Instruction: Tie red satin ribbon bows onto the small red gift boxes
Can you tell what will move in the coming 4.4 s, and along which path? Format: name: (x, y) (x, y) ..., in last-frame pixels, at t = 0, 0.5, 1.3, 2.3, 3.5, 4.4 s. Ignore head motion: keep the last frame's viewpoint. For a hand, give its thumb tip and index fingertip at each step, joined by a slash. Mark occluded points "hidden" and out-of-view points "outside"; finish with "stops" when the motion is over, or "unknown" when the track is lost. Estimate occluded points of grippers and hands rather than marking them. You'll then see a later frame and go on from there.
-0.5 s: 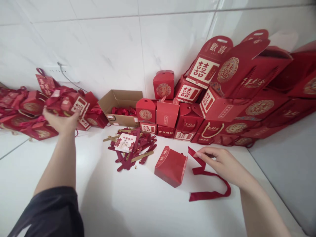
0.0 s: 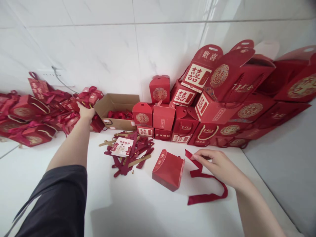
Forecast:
small red gift box with rounded flaps: (168, 170) (168, 170) (176, 175) (176, 172) (175, 172) (172, 170)
red satin ribbon: (215, 178) (220, 181) (219, 194) (212, 191) (209, 190) (203, 188)
red gift box with white label and bow: (80, 104) (96, 98) stops
right hand: (194, 155)/(196, 165) (199, 157)/(196, 164) (202, 176)/(201, 173) (193, 173)/(195, 173) (193, 168)/(195, 167) (192, 163)/(192, 160)

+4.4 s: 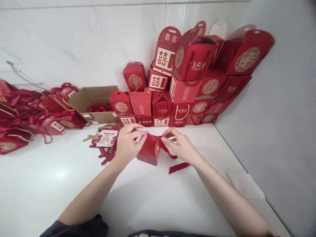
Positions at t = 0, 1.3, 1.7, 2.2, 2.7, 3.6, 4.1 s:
red satin ribbon: (172, 156) (177, 170) (178, 173) (164, 144) (164, 145) (170, 135) (156, 135)
left hand: (145, 134)/(148, 135) (137, 144)/(139, 140) (139, 137)/(137, 144) (118, 121)/(121, 122) (107, 111)/(107, 115) (144, 122)/(140, 107) (164, 118)/(157, 120)
right hand: (163, 138)/(164, 137) (144, 140)/(143, 138) (143, 140)/(142, 138) (167, 127)/(165, 131) (169, 138)/(166, 149) (191, 112)/(193, 115) (166, 125)/(164, 128)

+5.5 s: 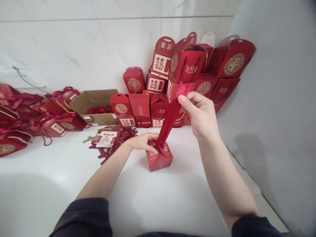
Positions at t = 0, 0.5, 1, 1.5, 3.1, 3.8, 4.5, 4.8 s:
small red gift box with rounded flaps: (159, 157) (166, 156) (167, 157) (167, 157) hidden (167, 157) stops
red satin ribbon: (168, 124) (172, 120) (173, 121) (171, 138) (161, 153) (156, 157) (157, 154) (158, 154)
left hand: (157, 155)/(166, 145) (166, 152)/(165, 144) (168, 151)/(170, 149) (168, 151)/(169, 152) unknown
right hand: (180, 96)/(184, 105) (181, 94)/(184, 103) (181, 95)/(185, 105) (182, 126)/(181, 129) (138, 173)/(133, 172) (169, 134)/(168, 144) (174, 152)/(175, 153) (175, 154)/(172, 155)

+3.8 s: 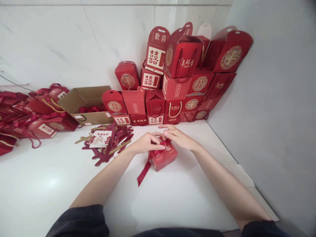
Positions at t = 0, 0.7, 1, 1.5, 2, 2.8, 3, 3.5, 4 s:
red satin ribbon: (152, 157) (153, 153) (154, 153) (155, 153) (156, 154) (165, 149) (165, 149) (166, 145) (167, 148)
left hand: (165, 150)/(159, 152) (164, 148)/(165, 149) (163, 149)/(164, 150) (164, 150)/(163, 151) (164, 148)/(165, 150) (161, 146)/(163, 146) stops
right hand: (165, 132)/(165, 142) (170, 151)/(172, 152) (172, 152)/(169, 154) (164, 144)/(169, 147) (171, 153)/(167, 157) (165, 145)/(162, 146) (166, 145)/(163, 146) (172, 144)/(166, 141) (169, 142)/(163, 141)

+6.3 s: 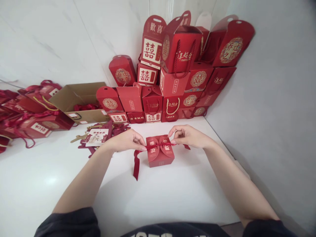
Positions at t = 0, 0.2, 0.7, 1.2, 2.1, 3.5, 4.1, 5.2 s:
left hand: (147, 150)/(144, 150) (145, 151)/(140, 151) (150, 147)/(145, 152) (147, 147)/(142, 151) (147, 149)/(150, 139) (143, 150)/(138, 151) (138, 158)/(137, 156) (155, 147)/(158, 141)
right hand: (172, 142)/(170, 138) (173, 143)/(171, 140) (167, 147)/(171, 150) (169, 145)/(171, 146) (168, 145)/(174, 149) (168, 145)/(173, 147) (167, 146)/(173, 148) (170, 145)/(171, 147)

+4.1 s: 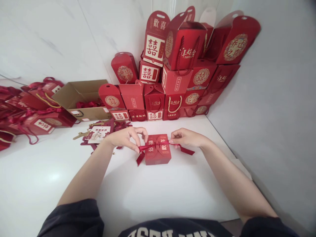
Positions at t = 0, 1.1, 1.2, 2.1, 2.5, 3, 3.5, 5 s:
red satin ribbon: (157, 144) (159, 144) (158, 144) (159, 145) (158, 144) (154, 145) (154, 143) (163, 151)
left hand: (140, 155)/(139, 152) (157, 145)/(159, 138) (157, 146)/(160, 139) (157, 145)/(152, 140) (156, 143)/(150, 141) (156, 142)/(151, 141) (154, 146)/(157, 140) (151, 145)/(156, 149)
right hand: (169, 143)/(175, 145) (172, 142)/(173, 145) (172, 144)/(169, 145) (159, 138)/(160, 140) (155, 146)/(157, 144) (160, 144)/(156, 147) (161, 144)/(156, 147) (161, 139)/(156, 140)

